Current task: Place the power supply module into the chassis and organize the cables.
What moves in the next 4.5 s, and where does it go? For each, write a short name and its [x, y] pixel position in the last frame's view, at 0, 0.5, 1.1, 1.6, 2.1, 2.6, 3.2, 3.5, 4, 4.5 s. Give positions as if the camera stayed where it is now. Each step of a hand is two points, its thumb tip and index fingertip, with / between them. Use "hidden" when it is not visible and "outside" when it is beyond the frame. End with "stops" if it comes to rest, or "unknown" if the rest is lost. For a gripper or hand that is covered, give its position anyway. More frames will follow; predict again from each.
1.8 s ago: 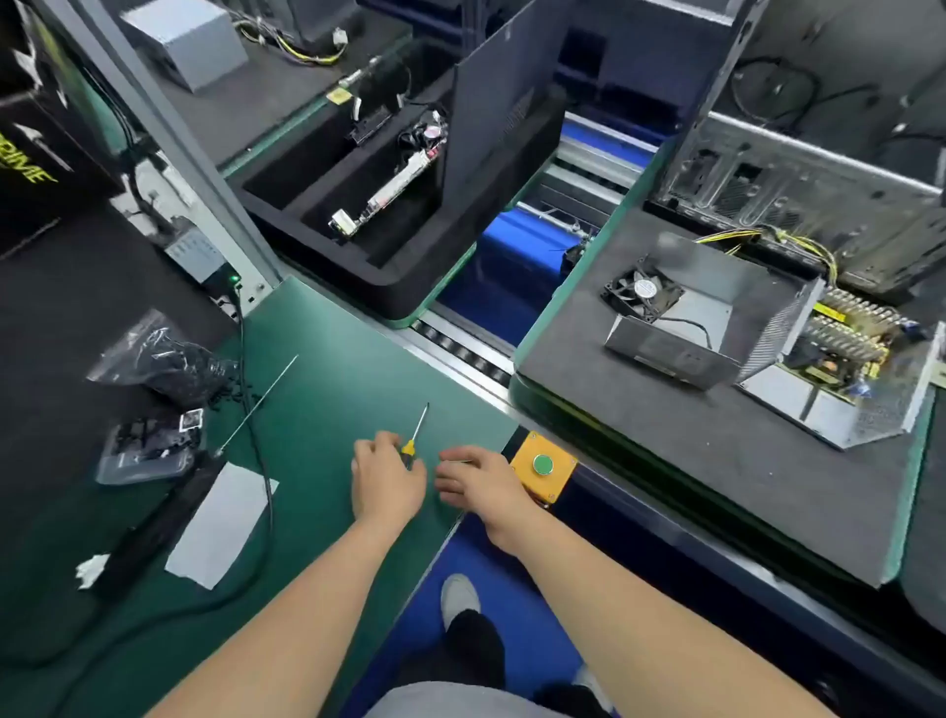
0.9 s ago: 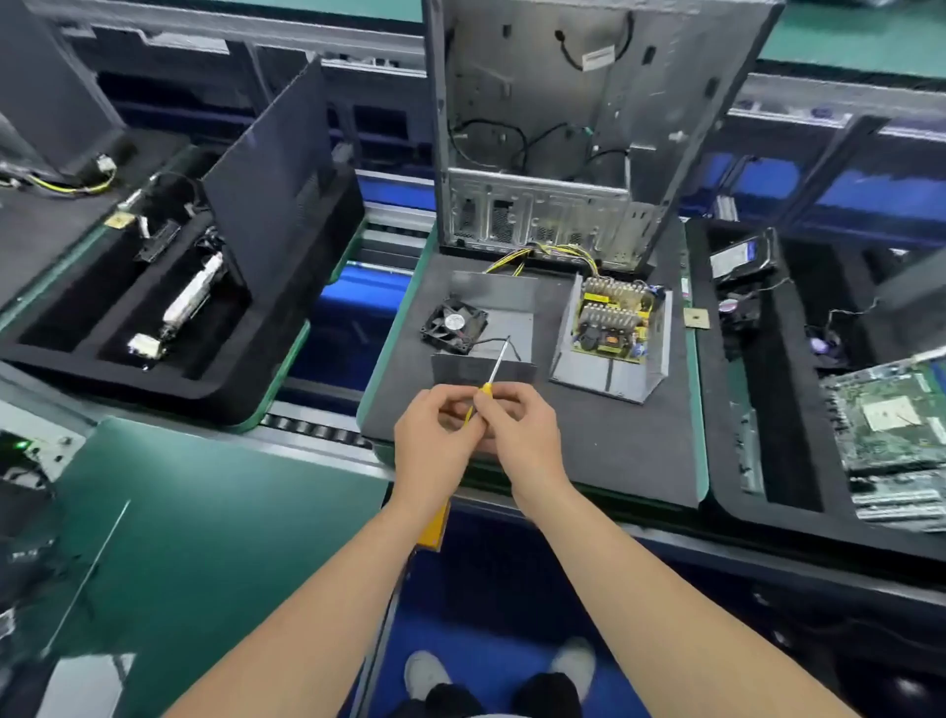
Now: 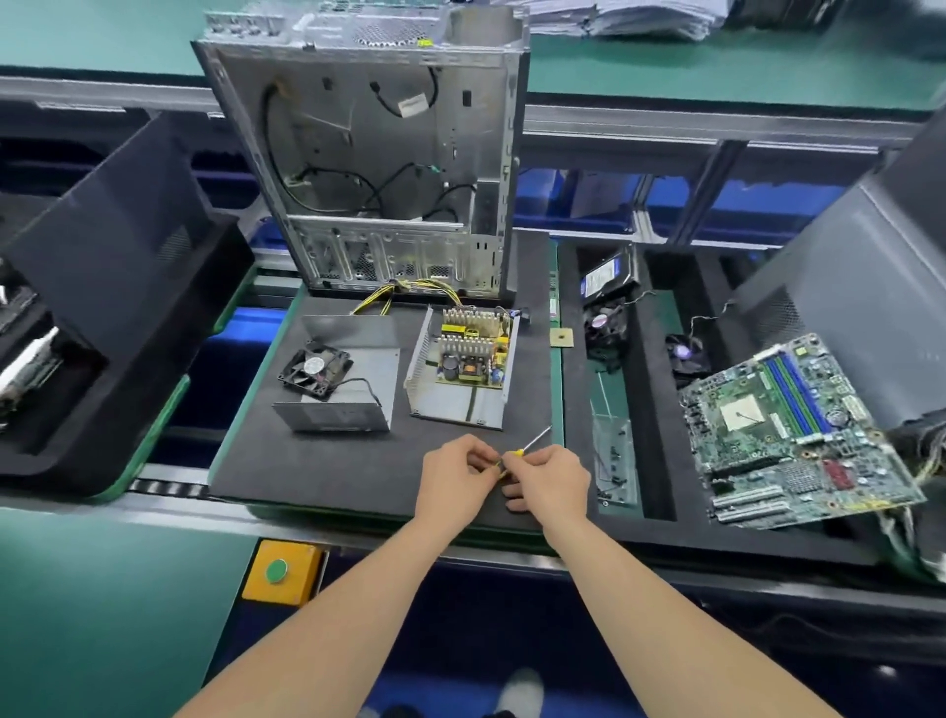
open power supply module with cables: [464, 364] [464, 364] [469, 361] [452, 355] [451, 355] [471, 362] [467, 360] [446, 372] [449, 375] [458, 382]
grey metal cover with black fan: [338, 375] [338, 375] [327, 352] [322, 327] stops
left hand: [500, 467]/[497, 461] [411, 413]/[414, 392] [345, 388]/[349, 387] [336, 359]/[339, 359] [397, 344]/[402, 327] [427, 361]/[410, 319] [424, 340]/[418, 320] [404, 326]/[418, 315] [410, 320]/[434, 309] [428, 316]/[448, 306]
right hand: [507, 455]/[519, 463] [501, 382]/[510, 374] [508, 358]/[519, 339] [490, 349]/[498, 338] [513, 292]/[489, 310] [503, 326]/[503, 319] [499, 335]/[495, 344] [486, 349]/[495, 366] [510, 327]/[506, 334] [505, 337]/[507, 331]

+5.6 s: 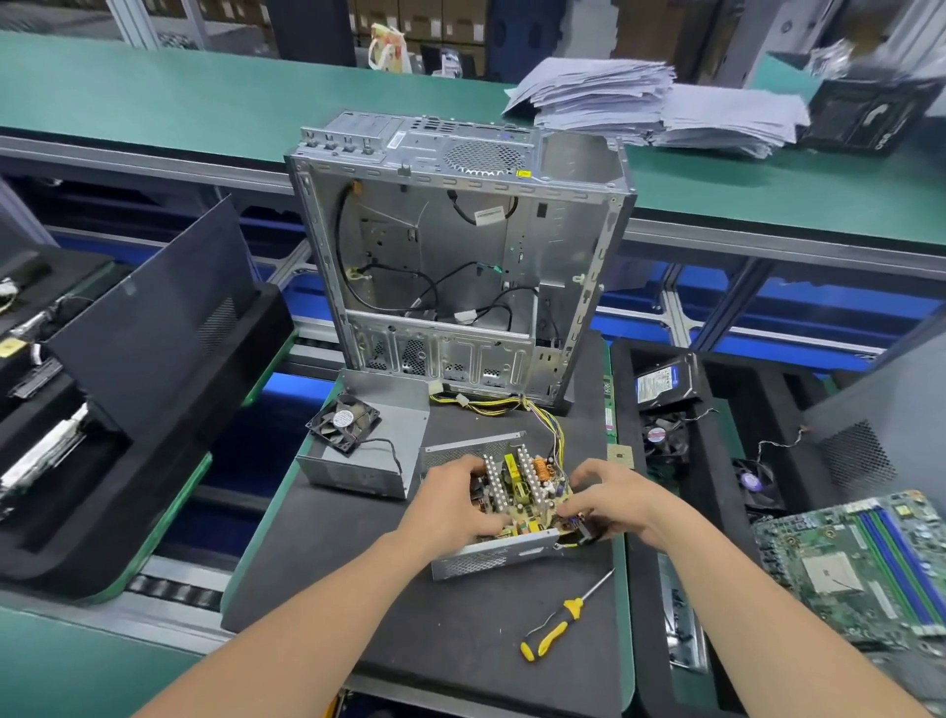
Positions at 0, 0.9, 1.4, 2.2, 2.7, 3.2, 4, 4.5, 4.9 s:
open power supply module with cables: [506, 505] [487, 509] [480, 510] [485, 513] [488, 516] [493, 507] [491, 501] stops
left hand: [511, 518]/[486, 468] [479, 529]/[451, 471] [471, 533]/[442, 475] [475, 540]/[457, 468] [449, 545]/[444, 474] [451, 531]/[455, 470] [457, 533]/[463, 475] [456, 519]/[456, 485] [459, 520]/[455, 486]
right hand: [559, 515]/[568, 490] [525, 523]/[531, 495] [514, 485]/[531, 474] [524, 445]/[523, 445] [539, 535]/[557, 538] [539, 524]/[543, 522] [504, 526]/[508, 450] [509, 515]/[507, 440] [533, 512]/[516, 451]

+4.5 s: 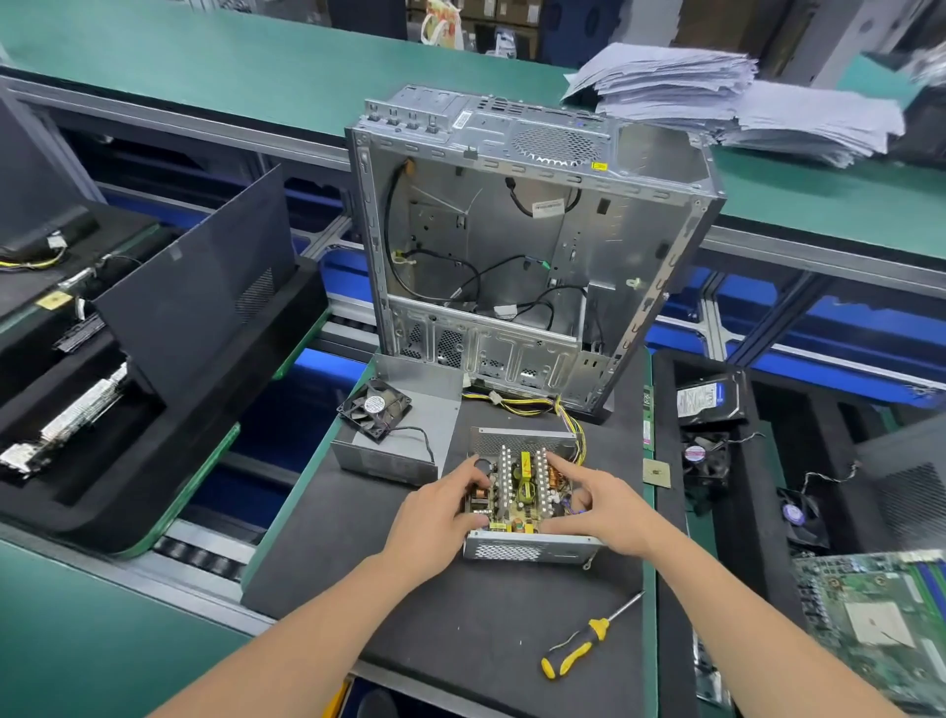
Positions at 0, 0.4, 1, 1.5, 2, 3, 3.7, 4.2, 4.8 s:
left hand: [484, 522]/[487, 486] [486, 523]/[486, 488] [484, 524]/[482, 482] [482, 531]/[472, 476] [468, 521]/[472, 470] [501, 508]/[498, 454] [503, 490]/[495, 436] [490, 496]/[470, 455] [484, 496]/[492, 459]
right hand: [540, 525]/[542, 446] [564, 524]/[551, 458] [555, 517]/[557, 470] [534, 528]/[539, 441] [540, 521]/[538, 446] [577, 449]/[577, 445] [580, 443]/[577, 433] [568, 464]/[573, 423] [571, 460]/[579, 450]

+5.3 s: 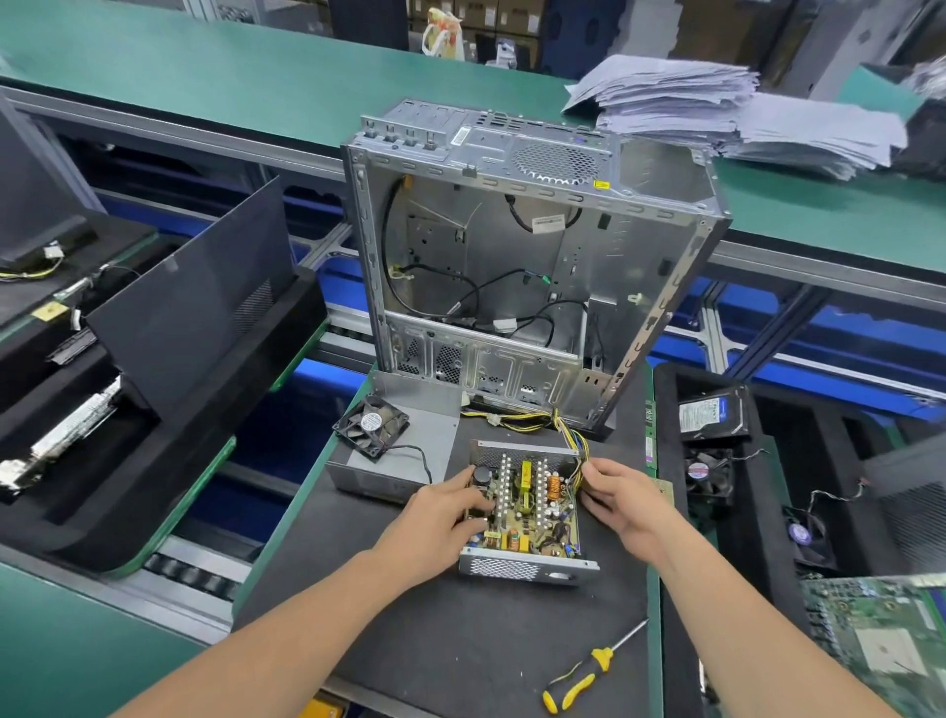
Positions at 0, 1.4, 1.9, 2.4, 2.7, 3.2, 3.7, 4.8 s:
left hand: [482, 516]/[488, 504] [478, 491]/[482, 488] [532, 528]/[550, 500] [528, 522]/[550, 501] [586, 496]/[595, 493] [687, 603]/[697, 600] [650, 561]/[672, 564] [647, 555]/[666, 560]
right hand: [580, 472]/[572, 466] [548, 505]/[578, 503] [556, 537]/[570, 535] [556, 544]/[571, 526] [631, 517]/[639, 517] [729, 671]/[712, 667] [702, 698]/[697, 688] [732, 703]/[708, 691]

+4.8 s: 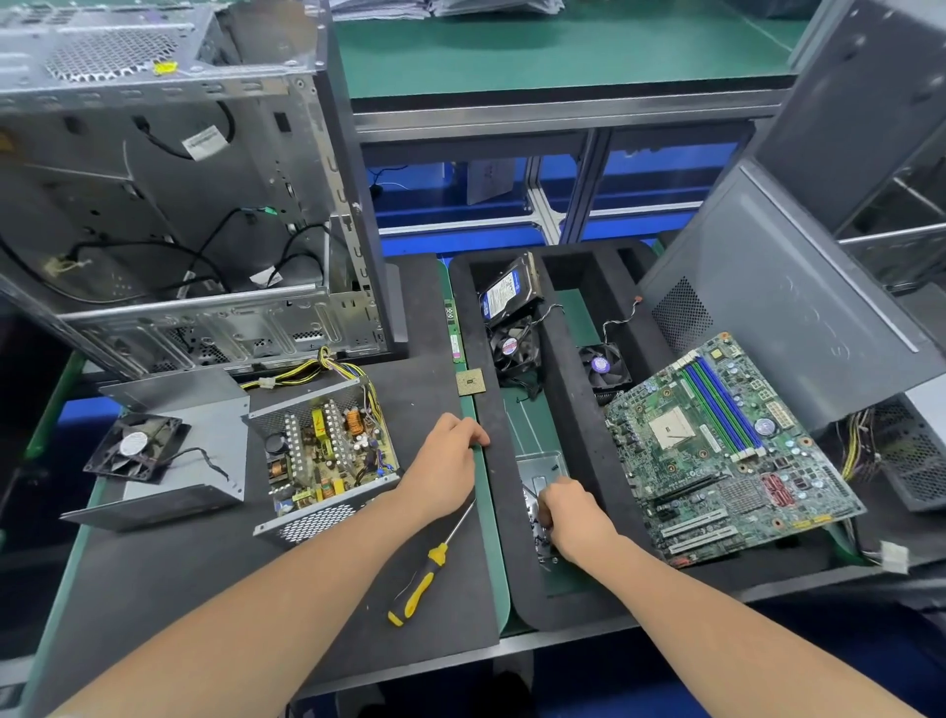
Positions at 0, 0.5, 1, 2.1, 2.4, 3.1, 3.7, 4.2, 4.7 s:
open power supply module with cables: [324, 463] [324, 463] [324, 463] [324, 463] [316, 465] [337, 473] [371, 463] [368, 464] [353, 463]
left hand: [462, 444]/[482, 440] [464, 443]/[483, 440] [464, 449]/[483, 445] [333, 392]/[350, 397] [305, 385]/[299, 396] [315, 418]/[303, 434] [295, 361]/[305, 363] [317, 395]/[322, 400] [277, 417]/[291, 418]
right hand: [573, 525]/[555, 526] [564, 533]/[558, 528] [567, 527]/[561, 519] [341, 397]/[339, 392] [345, 524]/[351, 489] [396, 424]/[424, 419] [403, 394]/[405, 369] [415, 403]/[418, 381] [384, 388]/[383, 366]

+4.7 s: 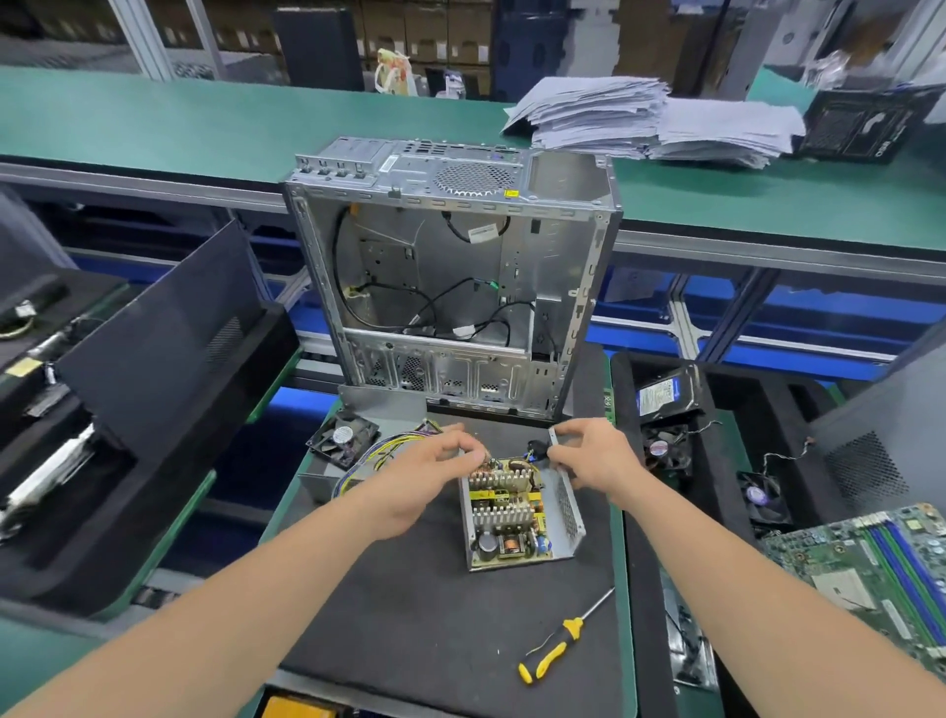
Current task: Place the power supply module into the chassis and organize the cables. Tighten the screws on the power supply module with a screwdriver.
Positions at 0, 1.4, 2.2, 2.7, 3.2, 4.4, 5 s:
yellow and black screwdriver: [563, 638] [550, 649] [623, 386] [616, 385] [607, 392] [605, 426] [604, 434]
left hand: [487, 451]/[493, 455] [546, 452]/[546, 452] [538, 416]/[545, 414] [536, 413]/[547, 413] [532, 410]/[536, 416] [520, 470]/[501, 453] [508, 470]/[502, 459]
right hand: [554, 453]/[553, 433] [575, 650]/[551, 634] [622, 375]/[635, 380] [612, 375]/[625, 376] [601, 376]/[621, 383] [603, 410]/[620, 417] [601, 418]/[619, 425]

